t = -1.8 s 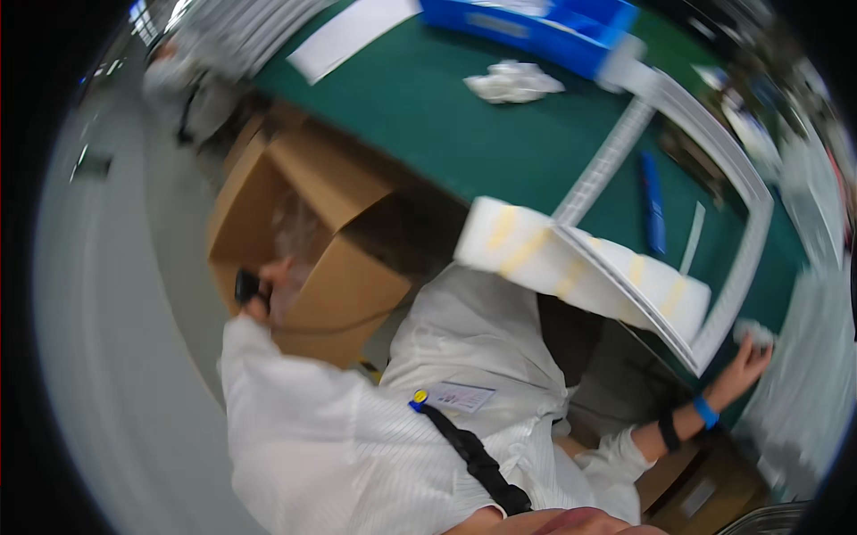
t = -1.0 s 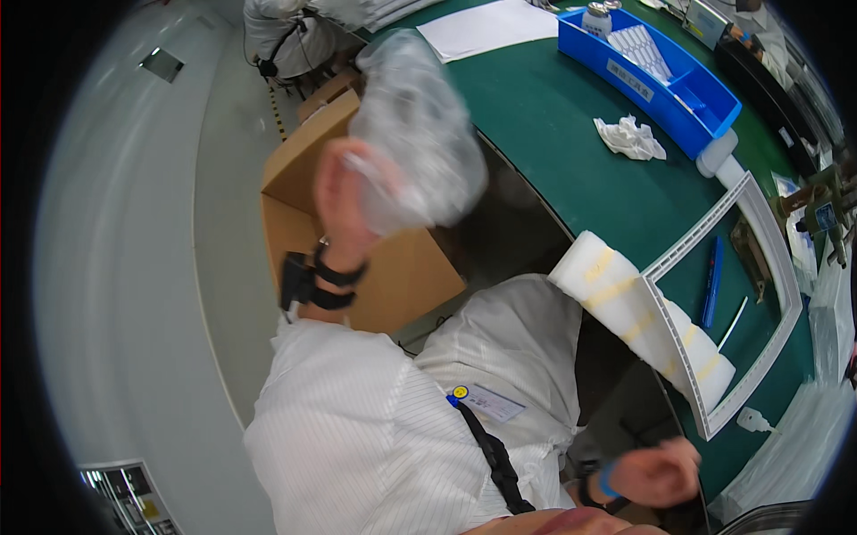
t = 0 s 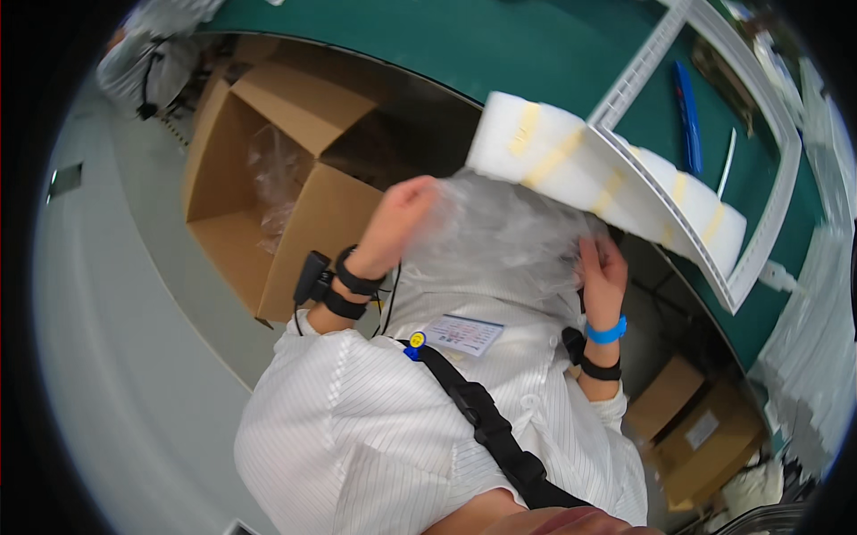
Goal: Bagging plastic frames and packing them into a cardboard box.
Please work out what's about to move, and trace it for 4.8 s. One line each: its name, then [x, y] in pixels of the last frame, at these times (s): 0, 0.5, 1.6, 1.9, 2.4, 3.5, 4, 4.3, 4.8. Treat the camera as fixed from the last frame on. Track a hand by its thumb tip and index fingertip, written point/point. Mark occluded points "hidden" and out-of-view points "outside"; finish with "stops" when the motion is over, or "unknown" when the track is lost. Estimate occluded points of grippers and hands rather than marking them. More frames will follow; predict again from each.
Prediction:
clear plastic bag: [506, 241] [518, 236] [507, 243] [520, 264] [557, 275] [605, 336] [628, 345] outside [183, 454]
left hand: [444, 200]/[454, 199] [482, 228]/[497, 222] [485, 258]/[505, 235] [503, 307]/[518, 307] [542, 234]/[552, 189] [508, 299]/[550, 280] [460, 171]/[506, 179] outside [152, 128]/[132, 130]
right hand: [585, 243]/[579, 250] [592, 258]/[611, 238] [604, 248]/[612, 238] [603, 280]/[608, 261] [632, 311]/[635, 279] [680, 410]/[678, 396] [737, 417]/[764, 385] unknown

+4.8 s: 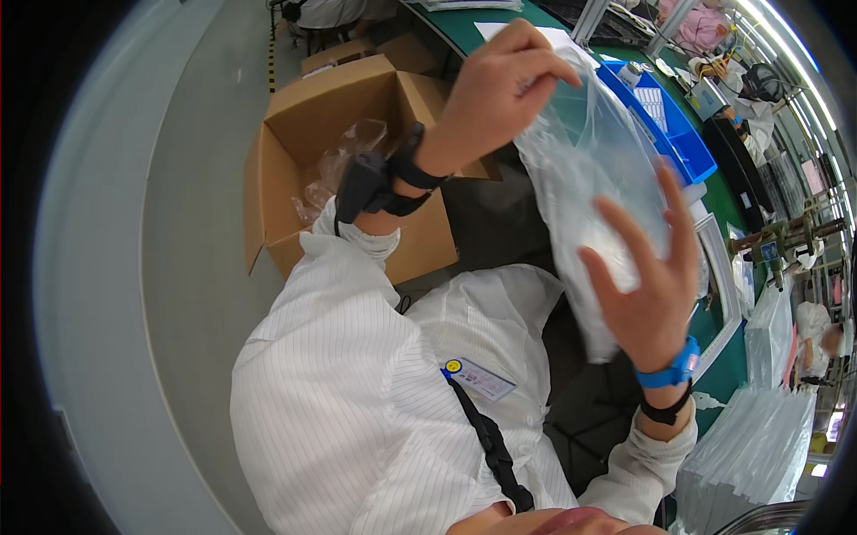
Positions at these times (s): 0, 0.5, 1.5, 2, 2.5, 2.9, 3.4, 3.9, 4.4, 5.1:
clear plastic bag: [596, 194] [519, 108] [655, 150] [640, 190] [643, 187] [642, 187] [634, 179] [634, 163] [637, 162] [630, 217]
white rectangular plastic frame: [710, 294] [710, 294] [710, 294] [710, 294] [685, 299] [682, 315] [630, 277] [509, 288] [597, 296] [605, 272]
left hand: [559, 78]/[580, 77] [528, 22]/[558, 9] [546, 102]/[566, 98] [586, 149]/[604, 132] [580, 158]/[609, 156] [580, 156]/[604, 154] [600, 143]/[609, 132] [590, 119]/[603, 106] [551, 120]/[577, 113] [566, 187]/[569, 173]
right hand: [639, 240]/[641, 208] [494, 177]/[492, 153] [732, 168]/[736, 137] [732, 315]/[748, 313] [713, 351]/[709, 349] [719, 380]/[713, 371] [724, 319]/[710, 297] [629, 245]/[608, 238] [686, 294]/[669, 284] [671, 322]/[670, 299]

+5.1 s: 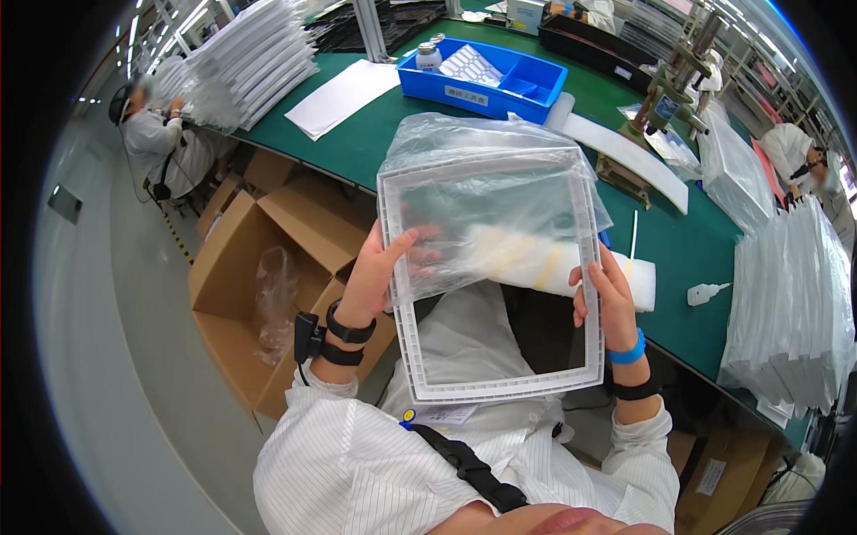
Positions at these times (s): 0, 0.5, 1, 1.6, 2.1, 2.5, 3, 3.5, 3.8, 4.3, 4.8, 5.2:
clear plastic bag: [489, 201] [512, 228] [545, 294] [562, 310] [548, 310] [566, 306] [553, 306] [569, 311] [563, 312] [557, 317] [561, 299] [555, 314]
white rectangular plastic frame: [493, 274] [509, 304] [542, 311] [553, 330] [533, 331] [546, 322] [538, 324] [553, 331] [552, 327] [545, 334] [557, 313] [555, 322]
left hand: [406, 230]/[409, 208] [437, 268]/[438, 233] [440, 347]/[454, 317] [442, 320]/[471, 324] [439, 313]/[458, 305] [448, 324]/[458, 308] [443, 332]/[453, 314] [454, 341]/[470, 332] [456, 345]/[473, 333] [453, 338]/[467, 330] [494, 232]/[491, 188] [486, 219]/[512, 224]
right hand: [597, 265]/[587, 238] [616, 273]/[600, 267] [578, 400]/[576, 384] [611, 414]/[607, 392] [599, 399]/[609, 384] [673, 355]/[649, 340] [650, 339]/[653, 334] [687, 357]/[663, 336] [689, 311]/[676, 303] [651, 347]/[658, 331] [642, 350]/[651, 327] [665, 354]/[663, 331]

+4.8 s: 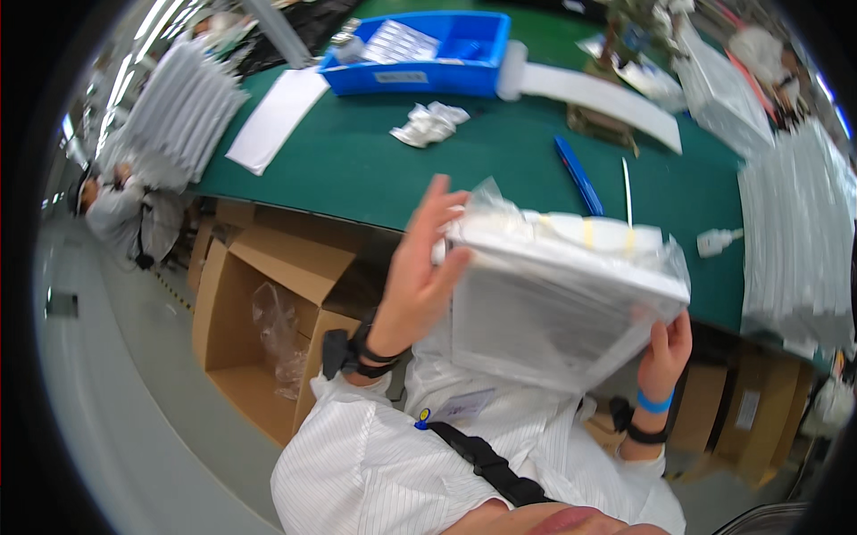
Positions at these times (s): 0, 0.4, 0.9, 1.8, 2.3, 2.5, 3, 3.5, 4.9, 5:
clear plastic bag: [556, 294] [558, 300] [555, 292] [559, 304] [555, 312] [541, 322] [717, 277] hidden [849, 223] [849, 223]
white rectangular plastic frame: [556, 305] [559, 307] [557, 298] [559, 308] [555, 312] [541, 322] [717, 277] hidden [849, 223] [849, 223]
left hand: [459, 247]/[446, 190] [449, 228]/[482, 223] [433, 220]/[462, 216] [452, 280]/[462, 252] [478, 350]/[475, 321] [469, 370]/[466, 340] [548, 375]/[569, 351] [509, 339]/[519, 326] [494, 335]/[513, 318] [486, 334]/[514, 316]
right hand: [657, 323]/[663, 294] [682, 326]/[677, 297] [668, 324]/[672, 298] [652, 339]/[663, 309] [611, 360]/[619, 336] [580, 371]/[587, 358] [762, 393]/[774, 381] unknown

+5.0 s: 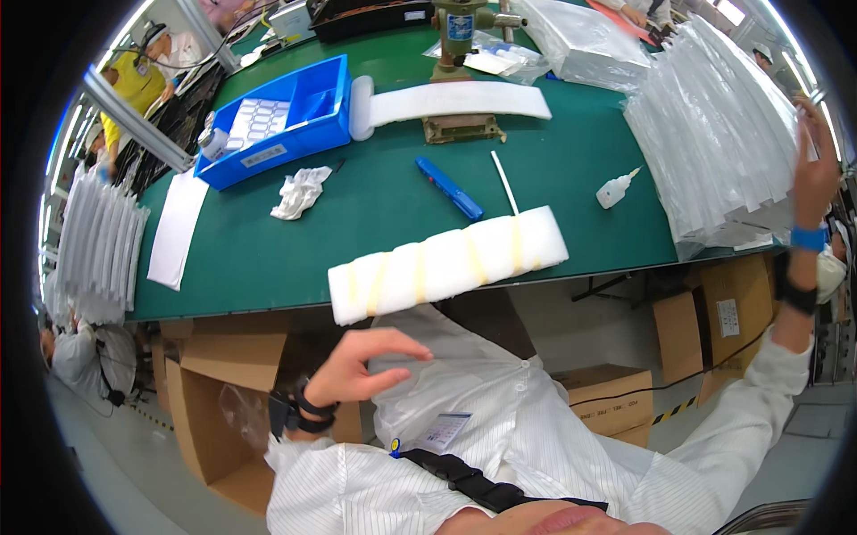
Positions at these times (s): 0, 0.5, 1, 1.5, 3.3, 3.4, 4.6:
white foam pad with yellow tape: [449, 263] [444, 235] [429, 235] stops
blue marker pen: [449, 189] [433, 176] [444, 182] [442, 165] [446, 176] [447, 175] [445, 186]
left hand: [408, 373]/[425, 348] [417, 240]/[433, 204] [406, 195]/[416, 178] [399, 175]/[404, 149] [400, 179]/[398, 174] stops

